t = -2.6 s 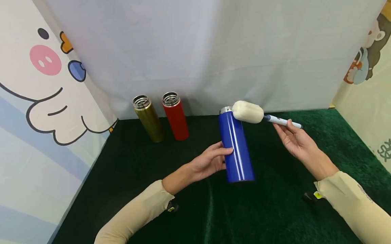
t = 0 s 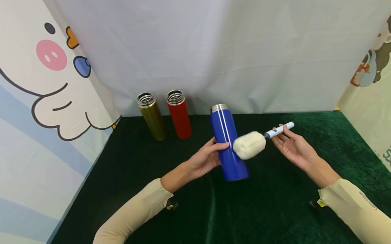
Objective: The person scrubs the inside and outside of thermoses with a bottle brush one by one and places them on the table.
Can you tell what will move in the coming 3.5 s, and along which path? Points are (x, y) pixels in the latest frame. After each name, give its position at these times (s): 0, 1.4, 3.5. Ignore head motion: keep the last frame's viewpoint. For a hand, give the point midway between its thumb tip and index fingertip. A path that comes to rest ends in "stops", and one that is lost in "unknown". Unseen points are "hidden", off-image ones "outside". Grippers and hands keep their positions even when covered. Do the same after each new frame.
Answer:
blue thermos: (229, 143) (219, 131) (215, 111)
sponge bottle brush with light blue handle: (266, 136) (276, 150) (298, 134)
left hand: (223, 137) (213, 128) (210, 111)
right hand: (275, 125) (289, 135) (312, 131)

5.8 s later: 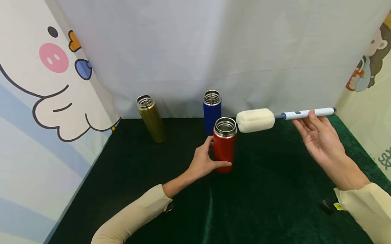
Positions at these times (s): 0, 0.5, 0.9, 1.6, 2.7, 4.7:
sponge bottle brush with light blue handle: (285, 116) (251, 97) (230, 116) (243, 127) (247, 133) (253, 131)
right hand: (306, 110) (263, 60) (223, 95) (247, 111) (258, 123) (274, 116)

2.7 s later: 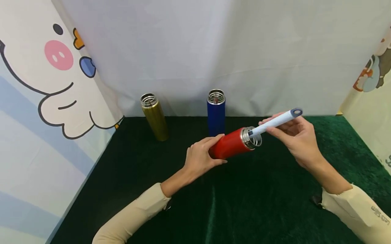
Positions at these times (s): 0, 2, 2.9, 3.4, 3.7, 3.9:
sponge bottle brush with light blue handle: (252, 133) (258, 132) hidden hidden (250, 140) (261, 135)
right hand: (262, 124) (279, 116) unknown

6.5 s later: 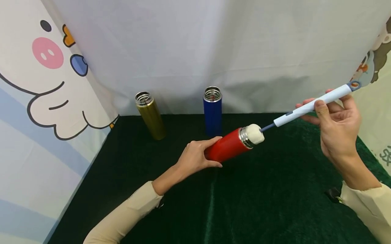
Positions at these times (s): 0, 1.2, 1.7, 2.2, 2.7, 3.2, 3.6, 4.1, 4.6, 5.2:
red thermos: (229, 146) (222, 149) (222, 146) (227, 150) (226, 150) (223, 145) (220, 147) (225, 153) stops
sponge bottle brush with light blue handle: (278, 122) (306, 101) (288, 122) (284, 112) (280, 116) (287, 124) (290, 117) (266, 142) (264, 138) (264, 150)
right hand: (310, 99) (342, 85) (316, 96) (321, 93) (319, 94) (320, 97) (323, 104) (284, 128) (280, 128) (276, 131)

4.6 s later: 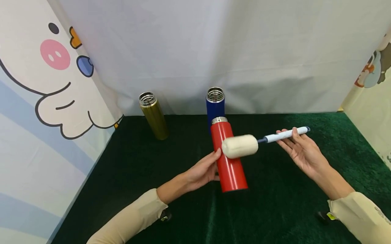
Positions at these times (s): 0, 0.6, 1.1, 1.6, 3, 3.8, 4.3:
sponge bottle brush with light blue handle: (267, 139) (267, 151) (265, 140) (265, 135) (263, 140) (264, 146) (263, 143)
right hand: (284, 129) (280, 132) (279, 131) (280, 129) (277, 129) (274, 131) (272, 128)

